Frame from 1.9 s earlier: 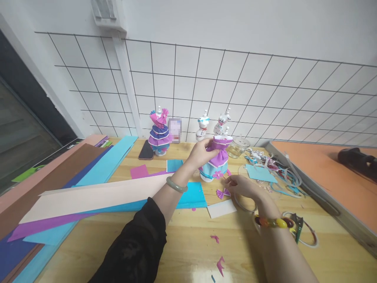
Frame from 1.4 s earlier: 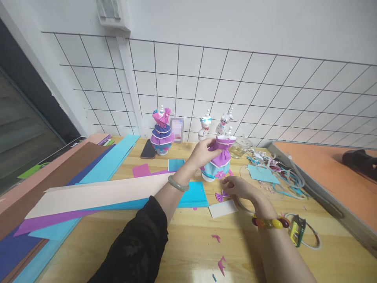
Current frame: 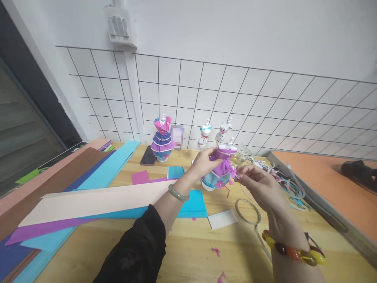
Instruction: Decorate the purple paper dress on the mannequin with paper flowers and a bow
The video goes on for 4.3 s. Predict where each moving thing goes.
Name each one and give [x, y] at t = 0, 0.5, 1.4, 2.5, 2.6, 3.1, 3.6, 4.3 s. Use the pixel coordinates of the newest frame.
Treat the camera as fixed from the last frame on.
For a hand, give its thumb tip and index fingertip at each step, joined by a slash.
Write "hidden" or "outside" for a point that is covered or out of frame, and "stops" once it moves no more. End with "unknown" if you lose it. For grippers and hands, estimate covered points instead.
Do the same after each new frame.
mannequin in purple and light blue paper dress: [220, 167] [220, 168] [223, 170] [225, 172] stops
purple paper bow: [229, 171] [225, 167] [227, 164] [230, 164] [230, 164] [230, 164] [229, 163] [227, 164]
left hand: [224, 161]/[224, 152] [226, 162]/[226, 149] [231, 165]/[230, 154] [230, 167]/[233, 155] [230, 167]/[233, 155] [235, 171]/[235, 156] [230, 165]/[230, 154] [229, 166]/[229, 152]
right hand: [237, 175]/[241, 175] [236, 172]/[230, 170] [233, 168]/[237, 163] [235, 166]/[240, 164] [236, 166]/[241, 164] [235, 166]/[240, 164] [235, 167]/[238, 163] [233, 168]/[236, 163]

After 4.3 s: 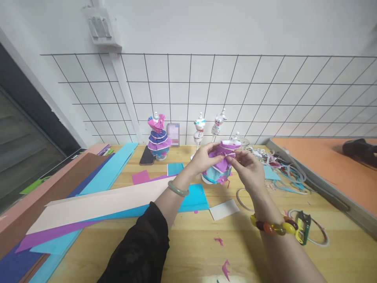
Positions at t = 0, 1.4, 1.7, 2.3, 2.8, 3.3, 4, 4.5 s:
left hand: [225, 157]/[224, 143] [223, 156]/[222, 139] [223, 158]/[224, 143] [225, 159]/[227, 146] [227, 156]/[227, 147] [225, 154]/[228, 147] [222, 156]/[227, 146] [193, 131]/[199, 133]
right hand: [229, 159]/[232, 153] [229, 158]/[231, 153] [238, 155]/[239, 150] [229, 158]/[231, 149] [230, 158]/[229, 149] [243, 152]/[241, 143] [232, 140]/[227, 134] [241, 137]/[239, 132]

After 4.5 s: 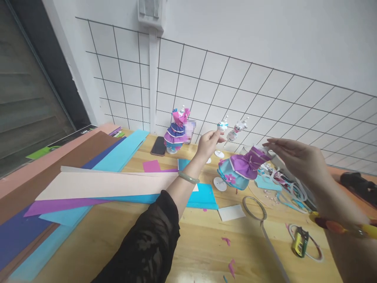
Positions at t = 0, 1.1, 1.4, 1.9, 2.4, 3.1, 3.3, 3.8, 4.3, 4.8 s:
mannequin in purple and light blue paper dress: [243, 167] [244, 169] [242, 169] [238, 167] [238, 168] [237, 163] stops
long turquoise paper strip: [148, 199] [148, 199] [148, 199] [148, 199] [148, 199] [148, 199] [148, 199] [148, 199] [148, 199] [140, 196]
left hand: [221, 131]/[225, 135] [234, 166]/[240, 168] [228, 150]/[233, 148] [225, 149]/[226, 147] [223, 150]/[224, 149] [223, 151]/[223, 149] [222, 151]/[223, 150] [214, 182]/[215, 176] [190, 201]/[190, 203] [188, 192]/[187, 193]
right hand: [270, 147]/[267, 142] [267, 148]/[267, 145] [267, 147]/[267, 145] [264, 146]/[263, 143] [263, 145]/[261, 142] [261, 141]/[258, 135] [263, 144]/[262, 136] unknown

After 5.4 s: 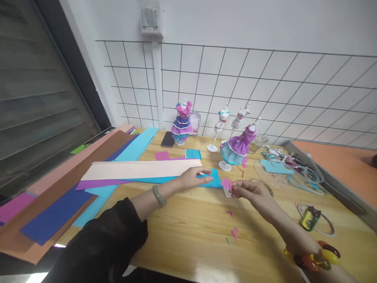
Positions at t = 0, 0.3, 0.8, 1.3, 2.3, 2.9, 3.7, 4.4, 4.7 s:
pink paper flower: [227, 184] [235, 184] [239, 178] [238, 176] [221, 197] [221, 197] [221, 197] hidden hidden
tape roll with trailing white strip: [262, 186] [262, 186] [262, 186] [262, 186] [262, 186] [262, 186] [258, 193] [251, 199] [251, 198]
left hand: [212, 179]/[213, 172] [240, 189]/[237, 188] [244, 186]/[243, 187] [231, 172]/[230, 172] [222, 165]/[219, 177] [225, 170]/[221, 179] [240, 181]/[235, 193] [256, 213]/[252, 212] [256, 213]/[250, 211]
right hand: [232, 186]/[232, 193] [241, 187]/[238, 192] [241, 177]/[238, 180] [239, 174]/[238, 176] [238, 192]/[234, 190] [290, 215]/[288, 214] [265, 212]/[259, 207] [253, 216]/[247, 208] [256, 213]/[250, 211]

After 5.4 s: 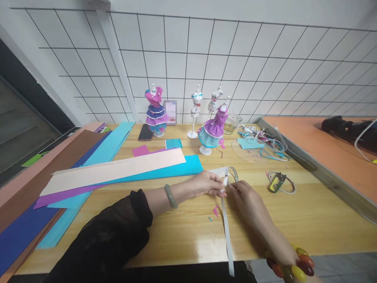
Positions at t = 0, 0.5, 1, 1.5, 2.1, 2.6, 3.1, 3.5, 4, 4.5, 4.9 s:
yellow and black scissors: [276, 182] [276, 182] [277, 178] [275, 180] [237, 186] [239, 184] [237, 185] [241, 187] [231, 194] [235, 182] [235, 185]
left hand: [229, 190]/[225, 188] [229, 186]/[224, 184] [228, 180]/[226, 178] [226, 181]/[226, 181] [226, 182]/[229, 183] [226, 183]/[228, 180] [226, 182]/[227, 178] [225, 179]/[225, 180] [222, 177]/[223, 177] [225, 176]/[225, 179] [229, 180]/[230, 183]
right hand: [231, 187]/[229, 191] [244, 190]/[240, 188] [270, 178]/[274, 180] [280, 189]/[277, 184] [224, 187]/[223, 187] [229, 185]/[230, 186] [228, 188]/[229, 191] [228, 188]/[229, 191] [221, 197]/[221, 198] [242, 190]/[246, 199] [239, 188]/[251, 199]

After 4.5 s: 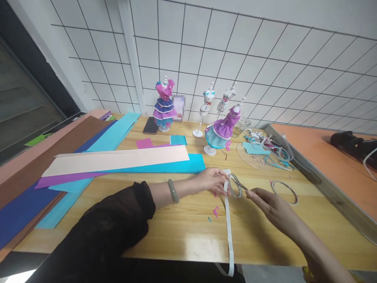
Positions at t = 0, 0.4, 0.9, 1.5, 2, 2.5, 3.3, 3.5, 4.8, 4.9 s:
tape roll with trailing white strip: [234, 186] [235, 187] [235, 188] [235, 188] [236, 185] [256, 183] hidden hidden hidden hidden
yellow and black scissors: [242, 186] [240, 188] [240, 190] [240, 189] [248, 193] [264, 187] [229, 187] stops
left hand: [230, 179]/[229, 181] [234, 183]/[234, 186] [232, 188]/[235, 187] [232, 187]/[235, 182] [231, 190]/[234, 173] [230, 185]/[234, 171] [219, 168]/[226, 157] [219, 167]/[227, 156] [210, 144]/[209, 143] [210, 143]/[209, 143]
right hand: [246, 194]/[249, 203] [243, 192]/[254, 204] [239, 191]/[253, 204] [242, 195]/[250, 203] [241, 197]/[242, 197] [259, 191]/[265, 193] [229, 171]/[228, 174] [223, 157]/[223, 162] [217, 149]/[216, 151] [216, 148]/[216, 151]

